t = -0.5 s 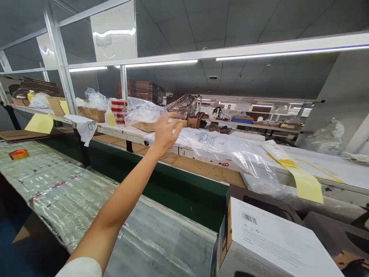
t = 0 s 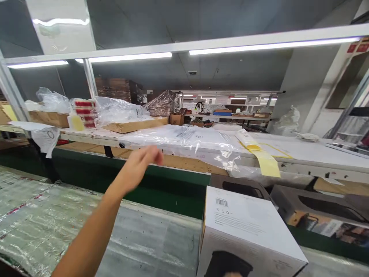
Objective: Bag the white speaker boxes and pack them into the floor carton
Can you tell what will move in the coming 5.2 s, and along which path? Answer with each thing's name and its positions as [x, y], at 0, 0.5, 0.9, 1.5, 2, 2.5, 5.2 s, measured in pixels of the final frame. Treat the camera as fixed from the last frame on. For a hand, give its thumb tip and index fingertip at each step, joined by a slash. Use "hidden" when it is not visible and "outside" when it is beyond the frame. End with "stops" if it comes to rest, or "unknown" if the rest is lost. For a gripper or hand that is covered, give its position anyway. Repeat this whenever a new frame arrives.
clear plastic bag: [193, 146] outside outside outside outside outside hidden
left hand: [162, 157]/[168, 168] outside outside outside outside/[212, 276] outside unknown

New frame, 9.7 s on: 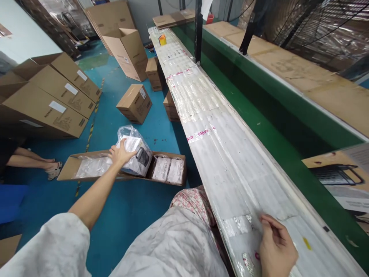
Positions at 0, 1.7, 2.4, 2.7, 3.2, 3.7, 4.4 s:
white speaker box: [343, 181] outside hidden hidden hidden hidden hidden
right hand: [262, 218]/[262, 216] outside unknown

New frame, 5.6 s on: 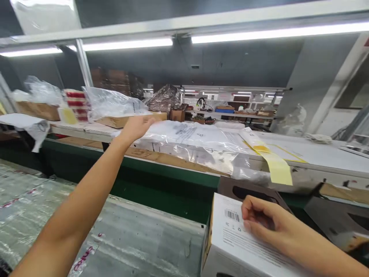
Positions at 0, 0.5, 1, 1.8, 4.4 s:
clear plastic bag: [193, 142] [187, 139] outside outside hidden
left hand: [154, 122]/[153, 125] [138, 115]/[139, 113] unknown
right hand: [241, 221]/[247, 226] [256, 207]/[256, 213] outside outside unknown

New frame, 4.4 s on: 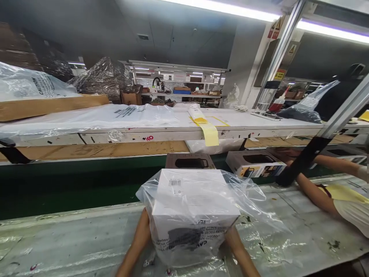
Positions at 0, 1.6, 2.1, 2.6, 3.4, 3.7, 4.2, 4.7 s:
white speaker box: hidden [157, 216] [150, 198] hidden hidden hidden hidden hidden
clear plastic bag: hidden [156, 246] [149, 207] hidden hidden hidden hidden hidden

